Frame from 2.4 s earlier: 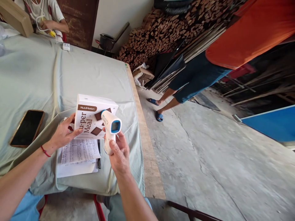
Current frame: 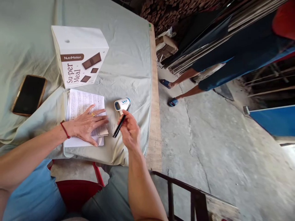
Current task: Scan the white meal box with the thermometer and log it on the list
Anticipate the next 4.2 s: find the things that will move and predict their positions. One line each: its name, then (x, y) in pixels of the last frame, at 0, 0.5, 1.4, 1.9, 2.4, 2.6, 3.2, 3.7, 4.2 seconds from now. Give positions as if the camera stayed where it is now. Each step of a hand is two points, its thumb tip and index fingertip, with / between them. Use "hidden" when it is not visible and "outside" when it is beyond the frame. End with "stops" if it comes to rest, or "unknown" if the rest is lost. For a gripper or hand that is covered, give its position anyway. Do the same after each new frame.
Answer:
black pen: (120, 123) (129, 136) (117, 142) (120, 142) (118, 142) (118, 142) stops
left hand: (97, 145)/(110, 123) (95, 129)/(106, 124) (94, 131)/(99, 126) stops
right hand: (121, 123)/(120, 114) (115, 127)/(114, 125) (102, 134)/(101, 135) (104, 134)/(102, 135) (103, 134)/(102, 135) (103, 134)/(102, 135) (104, 134)/(103, 135) (104, 134)/(103, 136) (105, 134)/(105, 136)

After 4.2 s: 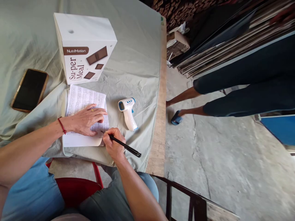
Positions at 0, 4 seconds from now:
black pen: (123, 144) (110, 130)
right hand: (107, 134)/(106, 136) (137, 126)/(129, 110)

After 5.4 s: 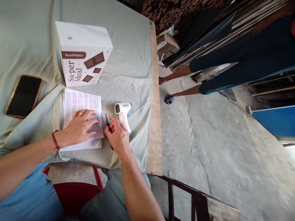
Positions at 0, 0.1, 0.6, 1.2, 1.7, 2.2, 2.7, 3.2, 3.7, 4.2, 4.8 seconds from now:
black pen: (109, 129) (112, 133) (124, 142) (121, 144) (121, 144) (121, 145) (120, 145) (122, 144) (124, 144) (127, 146) (104, 135)
left hand: (95, 132)/(97, 125) (95, 133)/(97, 125) (94, 134)/(97, 124) (95, 135)/(97, 123) (95, 135)/(97, 123) (95, 135)/(98, 124) (95, 135)/(97, 123) (95, 134)/(98, 123) (95, 135)/(97, 123) (94, 135)/(98, 124) (64, 97)/(60, 94)
right hand: (108, 126)/(106, 120) (113, 126)/(110, 119) (113, 135)/(108, 131) (103, 137)/(102, 138) (103, 138)/(102, 139) (104, 138)/(102, 139) (104, 138)/(103, 139) (105, 137)/(104, 138) (106, 137)/(105, 138) (110, 135)/(107, 135) (117, 119)/(118, 111)

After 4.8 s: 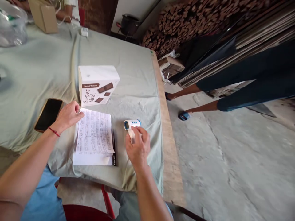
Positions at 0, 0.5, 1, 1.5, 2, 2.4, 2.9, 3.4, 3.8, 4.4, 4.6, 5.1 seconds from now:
white Super Meal box: (97, 85) (97, 85) (112, 86) (121, 109) (120, 111) (119, 111) (98, 85) (94, 83) (99, 86) stops
white and blue infrared thermometer: (131, 128) (122, 126) (135, 127) (139, 125) (143, 126) (145, 127) (141, 128) (137, 125) (139, 127) (133, 132) stops
black pen: (114, 149) (114, 149) (114, 149) (114, 149) (114, 149) (114, 149) (114, 149) (114, 149) (114, 149) (126, 150) (129, 147) (138, 157)
left hand: (81, 114)/(78, 112) (87, 105)/(81, 90) (90, 109)/(82, 92) (103, 120)/(103, 112) (104, 124)/(98, 112) (105, 125)/(100, 113) (93, 106)/(84, 92) (89, 101)/(83, 89) (89, 104)/(83, 100) (108, 165)/(116, 144) (108, 162)/(115, 141) (103, 148)/(105, 143)
right hand: (128, 135)/(128, 128) (121, 134)/(127, 126) (137, 140)/(129, 126) (139, 140)/(130, 125) (140, 141)/(133, 129) (142, 144)/(133, 129) (135, 144)/(131, 129) (130, 134)/(135, 128) (130, 134)/(133, 131) (130, 141)/(125, 135) (129, 143)/(133, 132) (120, 151)/(121, 151)

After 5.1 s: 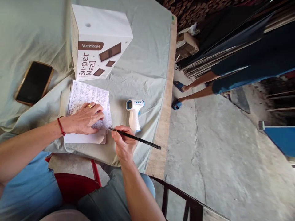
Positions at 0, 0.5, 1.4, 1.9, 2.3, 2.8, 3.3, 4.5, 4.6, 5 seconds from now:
black pen: (135, 138) (123, 143) (123, 143) (123, 143) (123, 143) (124, 143) (124, 143) (115, 131) (112, 127) (121, 133)
left hand: (96, 127)/(99, 122) (97, 127)/(98, 121) (96, 127)/(98, 121) (96, 127)/(97, 121) (96, 127)/(97, 121) (95, 128)/(98, 121) (96, 128)/(99, 122) (94, 124)/(99, 121) (88, 108)/(90, 108) (76, 76)/(65, 54)
right hand: (114, 131)/(115, 130) (107, 134)/(106, 136) (108, 134)/(106, 136) (107, 134)/(106, 137) (107, 135)/(106, 137) (108, 134)/(107, 137) (108, 134)/(108, 136) (118, 122)/(110, 116) (117, 121)/(108, 113) (124, 114)/(135, 107)

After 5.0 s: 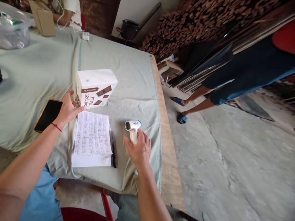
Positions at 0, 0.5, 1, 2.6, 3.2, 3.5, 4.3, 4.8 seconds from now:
white Super Meal box: (96, 88) (95, 82) (109, 105) (110, 103) (92, 86) (98, 88) stops
white and blue infrared thermometer: (133, 130) (129, 128) (120, 131) (125, 132) (132, 128) (135, 130) (132, 135) (132, 135)
black pen: (114, 150) (114, 150) (114, 150) (114, 150) (114, 150) (114, 150) (126, 147) (125, 156)
left hand: (83, 107)/(76, 94) (87, 100)/(84, 96) (99, 117)/(97, 116) (99, 117)/(96, 112) (88, 105)/(81, 93) (88, 106)/(81, 96) (106, 166)/(113, 146) (104, 160)/(109, 142)
right hand: (126, 136)/(136, 129) (130, 138)/(131, 129) (121, 142)/(120, 130) (125, 144)/(121, 132) (126, 138)/(134, 131) (131, 137)/(135, 132) (129, 146)/(127, 136) (129, 150)/(122, 139)

